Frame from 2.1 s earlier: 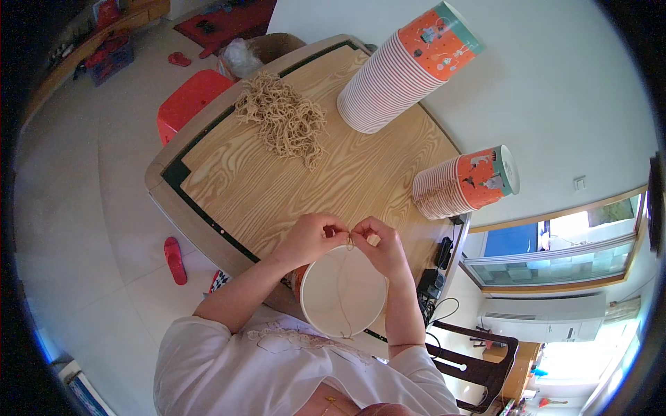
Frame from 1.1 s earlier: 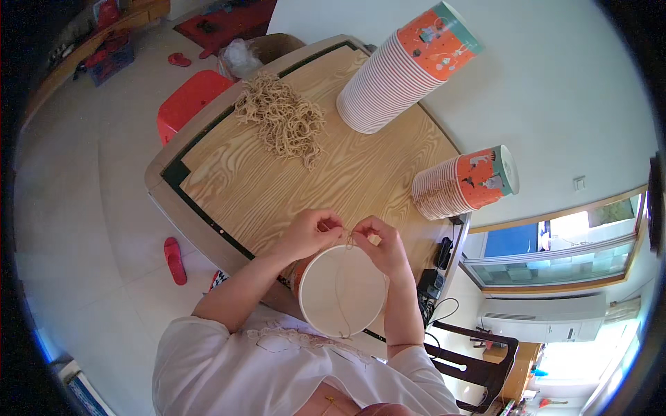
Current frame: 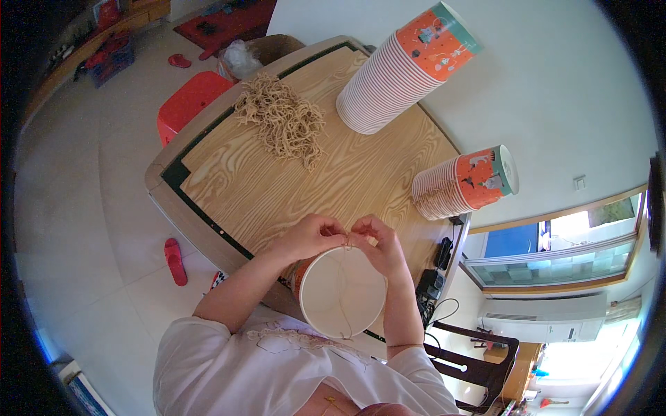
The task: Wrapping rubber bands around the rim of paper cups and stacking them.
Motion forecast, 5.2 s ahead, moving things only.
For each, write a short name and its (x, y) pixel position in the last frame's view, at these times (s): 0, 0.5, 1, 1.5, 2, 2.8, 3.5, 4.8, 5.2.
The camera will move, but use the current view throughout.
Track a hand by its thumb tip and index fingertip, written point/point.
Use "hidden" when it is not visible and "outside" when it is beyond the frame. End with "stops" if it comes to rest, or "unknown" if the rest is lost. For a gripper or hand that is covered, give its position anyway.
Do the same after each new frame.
tan elastic string: (340, 286) (343, 286) (334, 286) (336, 285) (334, 285) (338, 285) (338, 285) (368, 279) (365, 279)
right hand: (351, 237)/(354, 231) (347, 242)/(352, 233) (350, 243)/(355, 235) (352, 243)/(356, 235) (353, 242)/(358, 236) (349, 243)/(350, 240) (351, 240)/(350, 237) (366, 240)/(367, 233) (363, 238)/(364, 233)

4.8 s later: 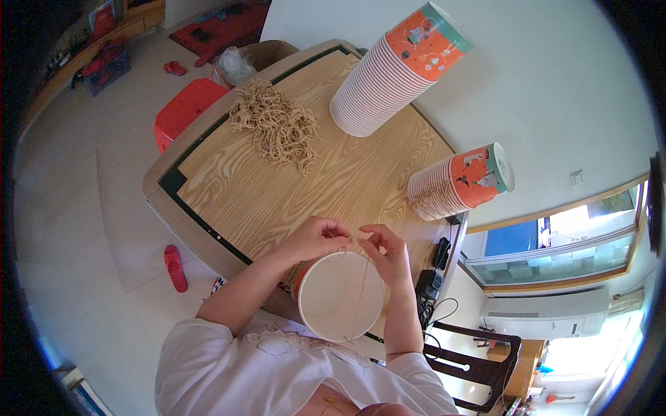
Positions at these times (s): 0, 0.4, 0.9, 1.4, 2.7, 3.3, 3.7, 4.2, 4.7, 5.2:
orange paper cup with teal band: (339, 295) (339, 295) (339, 295) (341, 299) (327, 240) (509, 160) (515, 163) (486, 176) (483, 171) (483, 171)
left hand: (347, 243)/(348, 240) (347, 240)/(349, 239) (345, 240)/(345, 238) (337, 253)/(340, 251) (293, 222)/(296, 208) (468, 153)/(473, 136) (485, 150)/(492, 137) (458, 166)/(470, 151) (436, 135)/(444, 120) (405, 105)/(412, 93)
right hand: (361, 242)/(362, 234) (358, 240)/(359, 235) (356, 240)/(357, 233) (367, 242)/(369, 228) (368, 241)/(364, 221) (519, 207)/(535, 189) (514, 202)/(530, 190) (483, 212)/(499, 200) (517, 176)/(526, 163) (454, 41)/(458, 34)

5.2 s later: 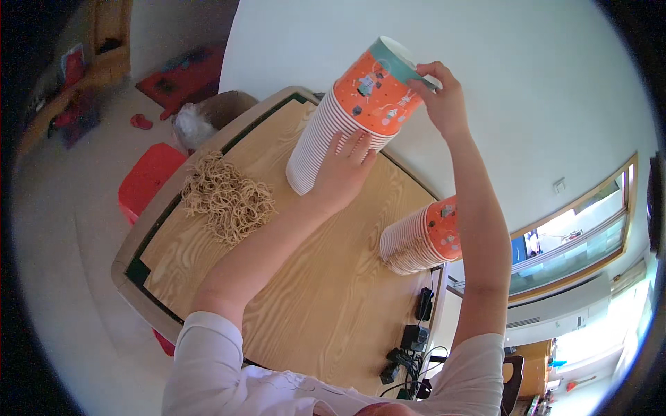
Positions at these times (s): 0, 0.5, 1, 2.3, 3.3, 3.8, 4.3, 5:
orange paper cup with teal band: (380, 86) (464, 35) (314, 269) (332, 277) (330, 285) stops
tan elastic string: hidden hidden hidden (264, 245) (338, 231) (339, 221) (351, 230) (368, 243)
left hand: (363, 168)/(370, 152) (353, 168)/(361, 154) (286, 234)/(286, 225) (270, 226)/(271, 225) (341, 234)/(339, 229) (294, 206)/(290, 199) (285, 237)/(297, 195) (360, 247)/(357, 243)
right hand: (413, 81)/(417, 71) (517, 58)/(519, 50) (362, 248)/(358, 248) (354, 261)/(358, 242) (360, 251)/(368, 232) (383, 241)/(385, 241) (380, 253)/(383, 249) (373, 251)/(378, 246)

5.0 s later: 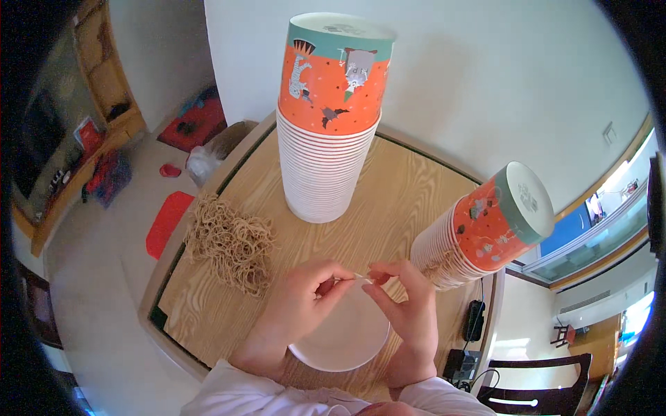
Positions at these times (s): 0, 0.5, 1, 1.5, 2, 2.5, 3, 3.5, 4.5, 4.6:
orange paper cup with teal band: (339, 326) (339, 326) (328, 320) (315, 301) (315, 301) (316, 299) (316, 298) (316, 298) (322, 299) (322, 299)
tan elastic string: (361, 277) (363, 281) (334, 269) (352, 284) (353, 272) (353, 263) (347, 257) (347, 256) (351, 270) (351, 269)
left hand: (350, 284)/(346, 278) (352, 289)/(352, 278) (327, 275)/(323, 269) (347, 290)/(346, 284) (341, 283)/(338, 277) (341, 274)/(335, 270) (338, 272)/(333, 267) (340, 272)/(335, 266) (348, 273)/(348, 269) (347, 275)/(348, 270)
right hand: (371, 286)/(377, 277) (368, 285)/(372, 283) (367, 308)/(370, 278) (358, 293)/(363, 285) (373, 271)/(375, 266) (363, 271)/(361, 263) (361, 267)/(355, 257) (362, 268)/(353, 258) (353, 280)/(355, 264) (359, 277)/(360, 265)

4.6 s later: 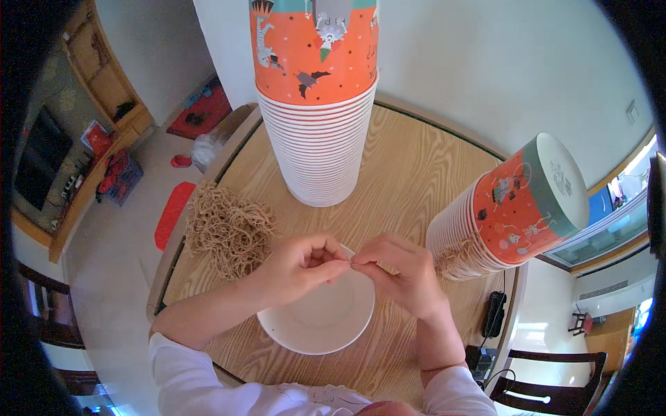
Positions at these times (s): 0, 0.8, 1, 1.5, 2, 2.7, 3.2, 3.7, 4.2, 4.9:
right hand: (360, 272)/(361, 259) (360, 259)/(366, 255) (364, 253)/(370, 251) (371, 256)/(372, 253) (371, 258)/(368, 252) (375, 259)/(372, 247) (363, 272)/(364, 262) (367, 260)/(375, 257) (377, 255)/(380, 254) (378, 259)/(377, 255)

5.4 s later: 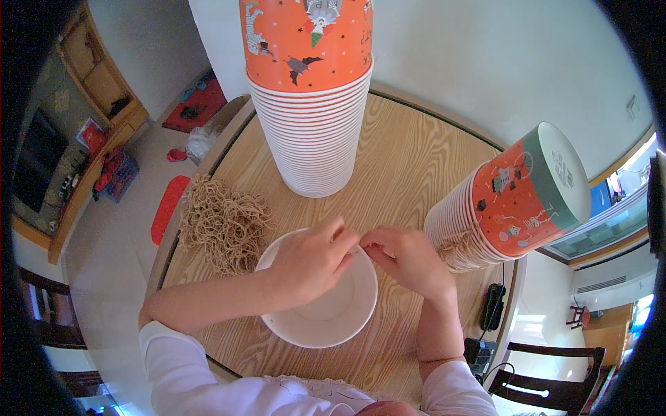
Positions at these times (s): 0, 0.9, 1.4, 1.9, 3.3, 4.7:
orange paper cup with teal band: (317, 289) (325, 337) (333, 325) (342, 320) stops
left hand: (345, 259)/(347, 246) (366, 264)/(367, 268) (342, 245)/(348, 249) (355, 248)/(360, 250) (357, 238)/(365, 242) (350, 268)/(360, 260)
right hand: (372, 253)/(368, 246) (371, 243)/(367, 234) (353, 245)/(346, 219) (379, 231)/(372, 217) (380, 224)/(377, 215) (377, 238)/(382, 234)

